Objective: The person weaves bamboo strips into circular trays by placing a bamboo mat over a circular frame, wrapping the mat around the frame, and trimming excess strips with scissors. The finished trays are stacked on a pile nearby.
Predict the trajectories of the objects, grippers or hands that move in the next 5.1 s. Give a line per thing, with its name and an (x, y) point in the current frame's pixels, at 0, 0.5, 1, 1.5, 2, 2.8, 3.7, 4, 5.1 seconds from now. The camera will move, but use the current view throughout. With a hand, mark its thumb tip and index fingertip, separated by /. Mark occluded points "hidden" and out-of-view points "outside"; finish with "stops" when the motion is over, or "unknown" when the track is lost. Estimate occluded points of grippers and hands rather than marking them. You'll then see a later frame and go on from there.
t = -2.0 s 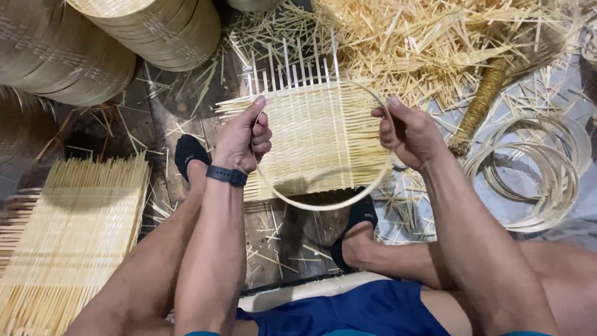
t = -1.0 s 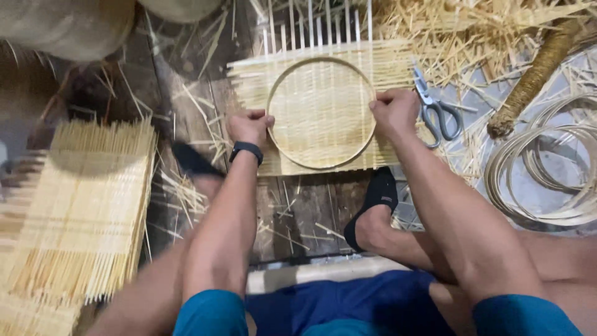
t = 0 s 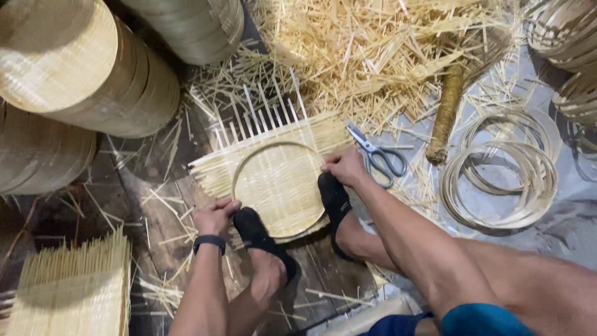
thin bamboo hoop: (281, 190) (298, 174) (297, 179) (300, 182) (299, 176) (289, 183) (291, 181) (283, 138) (293, 161)
woven bamboo mat: (280, 185) (298, 159) (303, 164) (306, 168) (304, 164) (291, 173) (292, 179) (292, 138) (292, 143)
blue-handled scissors: (373, 153) (373, 153) (373, 153) (373, 153) (373, 153) (373, 153) (373, 153) (373, 153) (376, 180)
left hand: (236, 200)/(230, 198) (275, 135)/(275, 127) (275, 133)/(273, 130) (278, 141)/(277, 135) (279, 133)/(279, 132) (273, 136)/(269, 145) (259, 158)/(245, 165) (266, 149)/(245, 152) (315, 155)/(286, 134)
right hand: (325, 166)/(328, 161) (287, 226)/(278, 185) (292, 223)/(278, 187) (285, 225)/(279, 197) (289, 147)/(287, 125) (298, 132)/(299, 141) (312, 115)/(313, 107) (415, 135)/(418, 135) (376, 192)/(386, 180)

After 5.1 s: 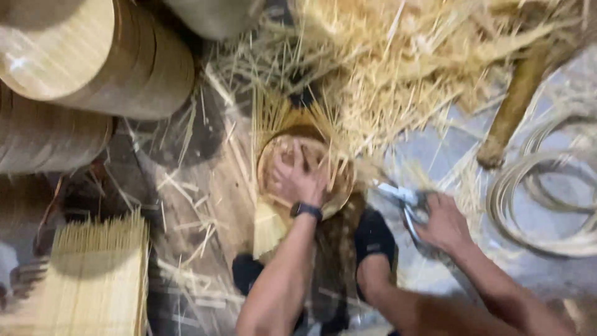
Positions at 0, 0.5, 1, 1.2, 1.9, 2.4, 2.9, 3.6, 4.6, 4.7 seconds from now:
thin bamboo hoop: (306, 174) (310, 180) (316, 186) (314, 186) (310, 193) (310, 189) (314, 196) (312, 200) (309, 200) (301, 198)
woven bamboo mat: (297, 164) (301, 175) (307, 178) (304, 180) (299, 185) (302, 185) (306, 190) (307, 195) (309, 195) (301, 196)
blue-handled scissors: (407, 200) (406, 190) (372, 155) (377, 158) (367, 154) (366, 148) (347, 153) (356, 158) (342, 155) (352, 157)
round wooden mold with block handle: (306, 175) (309, 182) (315, 187) (313, 188) (310, 193) (310, 189) (314, 196) (312, 200) (309, 201) (301, 199)
left hand: (333, 166)/(298, 141) (329, 166)/(290, 149) (333, 174)/(294, 150) (333, 180)/(300, 150) (332, 205)/(321, 162) (323, 209)/(307, 163) (314, 221)/(329, 180) (330, 223)/(325, 188) (321, 211)/(285, 178) (313, 216)/(282, 179)
right hand: (407, 212)/(423, 196) (404, 207)/(421, 187) (382, 173)/(401, 153) (390, 170)/(400, 162) (387, 162)/(393, 159) (386, 157)/(395, 151) (377, 155)/(378, 145) (372, 169)/(373, 158) (351, 170)/(370, 148) (376, 164)/(379, 155)

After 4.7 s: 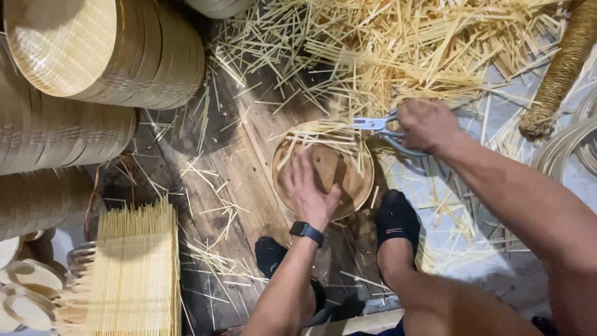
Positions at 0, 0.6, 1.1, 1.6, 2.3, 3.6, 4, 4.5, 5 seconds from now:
thin bamboo hoop: (323, 171) (337, 176) (328, 178) (326, 176) (323, 186) (336, 176) (339, 181) (341, 167) (336, 170)
woven bamboo mat: (323, 168) (340, 173) (331, 174) (330, 173) hidden hidden hidden hidden hidden
blue-handled scissors: (379, 125) (374, 123) (373, 126) (421, 98) (484, 56) (446, 135) stops
round wooden mold with block handle: (323, 172) (337, 177) (328, 179) (326, 178) (322, 189) (336, 177) (338, 183) (342, 168) (336, 170)
pile of bamboo offcuts: (434, 45) (434, 45) (434, 45) (433, 21) outside outside stops
left hand: (337, 189)/(302, 151) (337, 199)/(328, 149) (322, 200)/(334, 154) (327, 201)/(337, 159) (325, 139)/(319, 136) (293, 150)/(288, 149) (294, 167)/(289, 170) (313, 206)/(315, 214) (328, 208)/(329, 198)
right hand: (405, 132)/(410, 121) (394, 123)/(399, 106) (395, 125)/(401, 111) (412, 94)/(424, 99) (475, 53)/(503, 63) (383, 177)/(390, 176) (385, 176)/(392, 173) (387, 172)/(389, 173) (381, 183)/(383, 186)

